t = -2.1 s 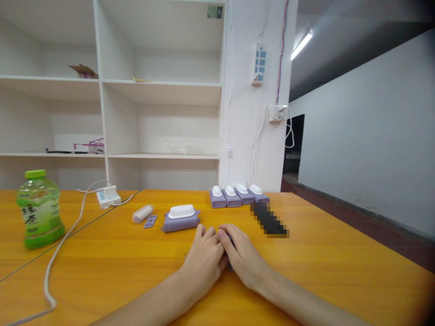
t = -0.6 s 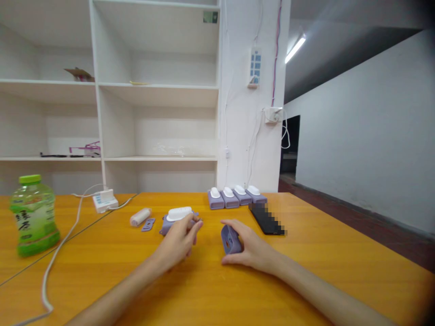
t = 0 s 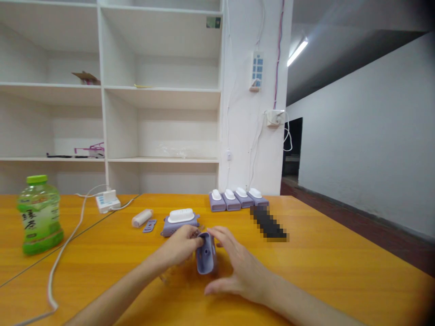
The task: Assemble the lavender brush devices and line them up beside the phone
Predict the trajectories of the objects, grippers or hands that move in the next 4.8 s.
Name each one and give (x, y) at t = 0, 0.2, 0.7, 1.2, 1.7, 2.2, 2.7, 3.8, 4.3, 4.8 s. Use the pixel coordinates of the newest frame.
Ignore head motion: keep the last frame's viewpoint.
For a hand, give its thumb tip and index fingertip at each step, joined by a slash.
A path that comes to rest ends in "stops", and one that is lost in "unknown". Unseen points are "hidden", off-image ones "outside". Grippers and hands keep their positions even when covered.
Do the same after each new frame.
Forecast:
lavender end cap: (206, 254) (165, 218) (153, 226) stops
metal coil spring: (170, 270) hidden hidden hidden (114, 245) stops
lavender brush device body: (180, 225) (180, 225) (180, 225) (186, 225) (222, 247) (229, 253) (219, 263) (217, 260) (211, 253) (223, 238)
white oval brush head: (181, 215) (181, 215) (181, 215) (183, 215) (220, 230) (228, 235) (218, 246) (217, 240) (213, 233) (220, 226)
left hand: (204, 237)/(202, 242) (163, 217)/(160, 223) (151, 211)/(142, 212) (183, 231)/(180, 204) (223, 261)/(216, 222) (227, 267)/(217, 223) (227, 280)/(218, 225) (221, 259)/(217, 219) (214, 257)/(216, 218) (218, 257)/(213, 206)
right hand: (208, 298)/(208, 232) (212, 276)/(208, 234) (213, 274)/(206, 241) (220, 262)/(211, 239) (222, 249)/(226, 217) (228, 259)/(226, 219) (220, 270)/(222, 217) (221, 284)/(222, 219) (215, 275)/(218, 214) (219, 262)/(226, 205)

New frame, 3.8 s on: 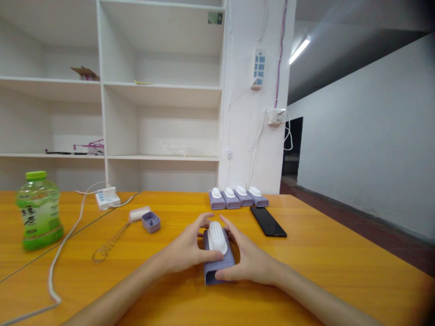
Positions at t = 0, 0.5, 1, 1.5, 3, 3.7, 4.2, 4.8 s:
lavender brush device body: (219, 257) (215, 250) (223, 236) (226, 239) (232, 237) (232, 238) (227, 242) (222, 245)
white oval brush head: (217, 237) (213, 231) (220, 223) (210, 232) (220, 235) (218, 234) (212, 229) (192, 241)
left hand: (221, 257)/(217, 217) (214, 254)/(216, 216) (218, 254)/(213, 204) (225, 239)/(218, 217) (227, 254)/(218, 216) (225, 253)/(220, 215) (216, 245)/(212, 213) (209, 248)/(212, 220)
right hand: (221, 281)/(222, 217) (215, 273)/(218, 212) (218, 259)/(226, 203) (216, 269)/(215, 213) (228, 221)/(221, 224) (227, 223)/(221, 223) unknown

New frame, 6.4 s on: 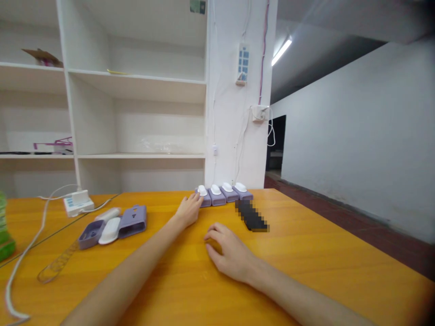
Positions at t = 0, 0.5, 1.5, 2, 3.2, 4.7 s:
lavender brush device with white head: (203, 196) (202, 206) (198, 241) (199, 241) (203, 237) (210, 233)
small white roller: hidden hidden (174, 244) (175, 245) (181, 245) (183, 251)
right hand: (209, 247)/(203, 243) (210, 243)/(204, 236) (207, 261)/(208, 217) (207, 261)/(208, 216) (208, 258)/(209, 214) (202, 255)/(202, 218)

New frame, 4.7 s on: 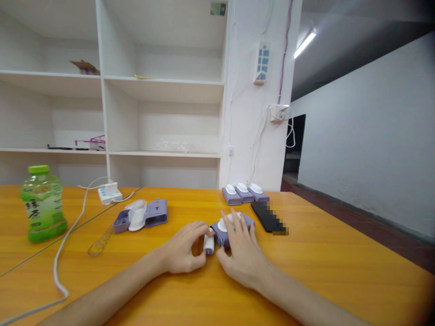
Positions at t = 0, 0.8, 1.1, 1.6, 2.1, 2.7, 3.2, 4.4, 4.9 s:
lavender brush device with white head: (234, 229) (228, 229) (227, 229) (226, 229) (213, 232) (216, 236) (217, 238) (217, 238) (213, 237)
small white roller: (209, 243) (172, 206) (142, 199) (138, 206) (133, 215) stops
left hand: (202, 256)/(214, 239) (176, 213)/(176, 202) (149, 202)/(148, 194) (175, 209)/(176, 199) (205, 251)/(207, 220) (206, 254)/(211, 220) (208, 259)/(211, 222) (204, 262)/(205, 221) (202, 260)/(205, 223)
right hand: (223, 250)/(222, 215) (233, 245)/(232, 208) (233, 244)/(233, 209) (230, 244)/(232, 210) (227, 234)/(227, 216) (234, 231)/(234, 237) (235, 232)/(232, 237) (236, 227)/(236, 242) (238, 229)/(232, 245)

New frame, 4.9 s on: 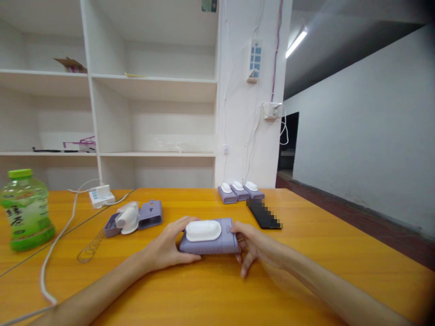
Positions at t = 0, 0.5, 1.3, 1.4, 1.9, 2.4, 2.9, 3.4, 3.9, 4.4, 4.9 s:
lavender brush device with white head: (207, 236) (205, 239) (202, 235) (202, 234) (192, 225) (184, 222) stops
lavender end cap: (234, 236) (231, 238) (229, 233) (229, 231) (245, 219) (242, 235) (240, 228) stops
metal coil spring: hidden hidden hidden hidden (228, 219) (219, 238) (206, 239) (215, 241) (216, 244) (211, 245) (223, 237)
thin lavender pusher plate: hidden hidden hidden hidden hidden (200, 242) (195, 239) (206, 242) (205, 242) (203, 249) (207, 235)
left hand: (197, 260)/(200, 222) (196, 260)/(202, 222) (197, 255)/(202, 218) (197, 254)/(201, 217) (189, 242)/(192, 213) (182, 234)/(182, 212) (204, 254)/(208, 231) (212, 262)/(209, 234) (210, 239)/(209, 242) (204, 226)/(207, 253) (211, 256)/(210, 213)
right hand: (232, 227)/(227, 243) (229, 232)/(224, 237) (227, 225)/(224, 230) (228, 224)/(225, 230) (245, 210)/(245, 226) (239, 225)/(245, 234) (211, 251)/(202, 236) (217, 246)/(210, 240) (215, 248)/(212, 243) (217, 245)/(217, 251) (216, 241)/(216, 235)

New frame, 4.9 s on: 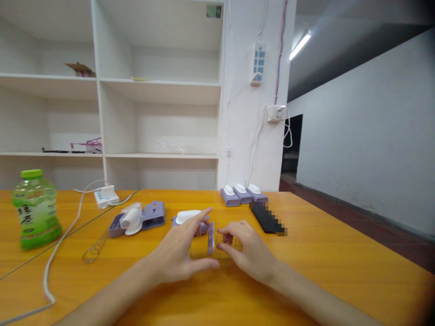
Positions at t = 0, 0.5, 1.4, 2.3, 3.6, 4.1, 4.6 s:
lavender end cap: (245, 231) (245, 231) (245, 231) hidden (218, 254) (220, 251) (224, 250)
metal coil spring: (226, 241) (223, 246) (217, 244) (227, 245) (175, 249) (175, 251) (171, 244)
thin lavender pusher plate: (211, 238) (212, 246) hidden hidden (149, 211) stops
left hand: (215, 260)/(214, 215) (215, 271)/(216, 233) (197, 220)/(191, 226) (186, 215)/(186, 214) (210, 256)/(213, 261) (212, 248)/(215, 260) (209, 247)/(209, 256)
right hand: (220, 244)/(219, 238) (221, 253)/(216, 246) (221, 250)/(215, 243) (235, 222)/(238, 234) (215, 281)/(207, 234) (219, 271)/(207, 236) (225, 269)/(215, 230)

